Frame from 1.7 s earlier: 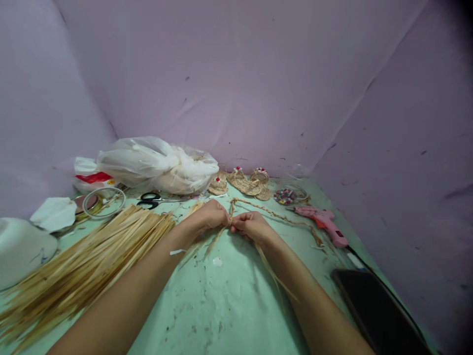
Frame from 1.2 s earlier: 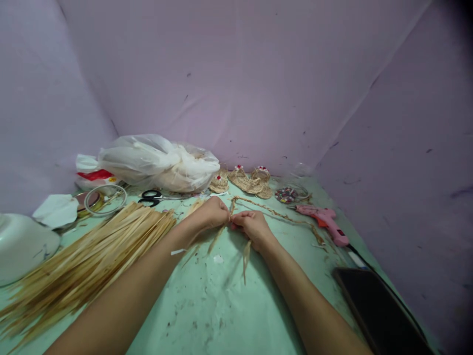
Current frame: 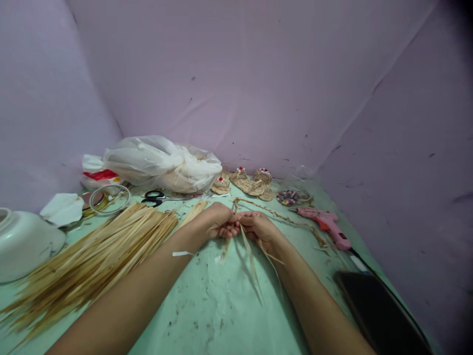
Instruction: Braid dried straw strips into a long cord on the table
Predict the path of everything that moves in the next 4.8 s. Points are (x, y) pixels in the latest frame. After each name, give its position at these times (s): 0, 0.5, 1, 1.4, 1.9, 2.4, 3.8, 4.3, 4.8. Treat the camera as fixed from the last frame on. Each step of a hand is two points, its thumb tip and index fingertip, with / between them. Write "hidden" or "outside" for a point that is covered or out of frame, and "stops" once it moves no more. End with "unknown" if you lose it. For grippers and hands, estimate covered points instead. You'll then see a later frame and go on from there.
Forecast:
left hand: (238, 223)/(240, 225) (232, 223)/(229, 226) stops
right hand: (236, 221)/(235, 220) (244, 229)/(241, 228) (231, 237)/(232, 240) (233, 221)/(231, 226) (236, 225)/(237, 225) (237, 226)/(238, 228) (238, 216)/(233, 224) (234, 225)/(236, 229) (233, 226)/(235, 228)

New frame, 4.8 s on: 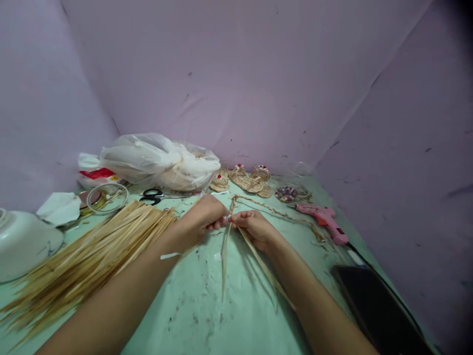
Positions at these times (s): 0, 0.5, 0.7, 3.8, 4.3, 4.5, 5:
dried straw strip: hidden hidden hidden (155, 219) (144, 211) (142, 198) (277, 265)
left hand: (227, 214)/(227, 219) (228, 225)/(227, 228) (229, 224)/(229, 226) unknown
right hand: (232, 222)/(234, 225) (240, 228)/(237, 230) (240, 227)/(241, 233) (175, 192)/(181, 184) (175, 192)/(182, 191) (176, 188)/(185, 187) (265, 194)/(257, 187)

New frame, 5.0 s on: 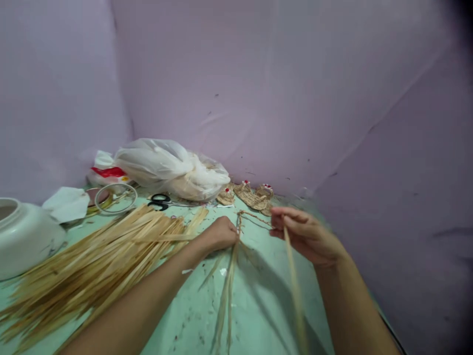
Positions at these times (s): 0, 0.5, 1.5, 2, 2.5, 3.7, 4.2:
dried straw strip: (295, 286) (272, 283) (236, 286) (244, 293) (269, 274) hidden hidden
right hand: (284, 216)/(275, 207) (245, 236)/(250, 233) (242, 245)/(239, 234) (244, 245)/(244, 234) (244, 239)/(240, 243) (243, 245)/(239, 249) (251, 254)/(241, 257)

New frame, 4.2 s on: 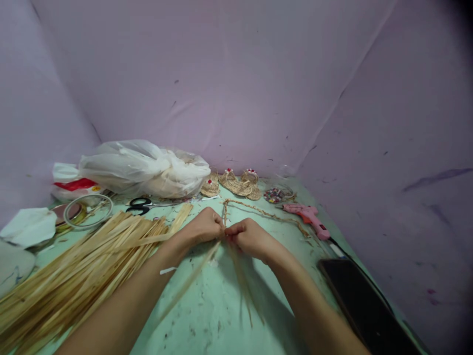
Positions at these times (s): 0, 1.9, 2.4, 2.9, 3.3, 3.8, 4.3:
left hand: (221, 235)/(223, 239) (228, 238)/(228, 239) (226, 228)/(230, 234) (231, 231)/(229, 236) (230, 233)/(229, 237) (225, 235)/(227, 237) (224, 235)/(227, 235)

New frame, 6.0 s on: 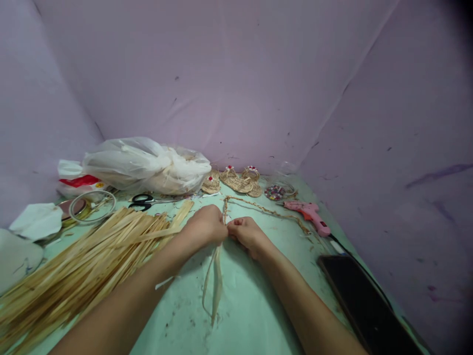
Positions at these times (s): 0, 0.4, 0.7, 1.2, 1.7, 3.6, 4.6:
dried straw strip: (148, 236) (148, 236) (148, 236) (148, 236) (148, 236) (253, 221) (256, 279)
left hand: (221, 236)/(221, 234) (232, 243)/(232, 240) (229, 227)/(232, 234) (225, 232)/(224, 237) (225, 234)/(225, 236) (225, 234)/(223, 233) (229, 231)/(221, 233)
right hand: (228, 232)/(232, 233) (230, 233)/(232, 234) (230, 230)/(231, 233) (227, 229)/(227, 232) (236, 234)/(237, 237) (268, 216)/(271, 220) (247, 231)/(237, 230)

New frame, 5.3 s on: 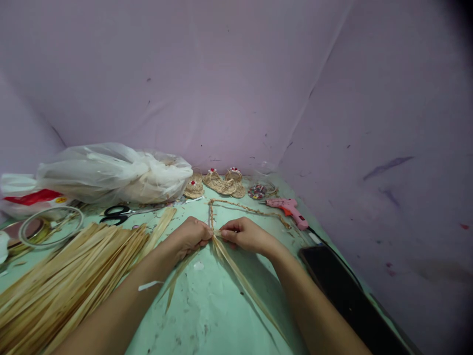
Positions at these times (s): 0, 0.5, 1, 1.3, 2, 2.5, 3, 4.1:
right hand: (224, 235)/(221, 244) (221, 238)/(220, 243) (203, 257)/(197, 251) (201, 275)/(198, 254) (207, 235)/(208, 242) (212, 240)/(211, 246) (215, 239)/(214, 240) (212, 257)/(208, 256)

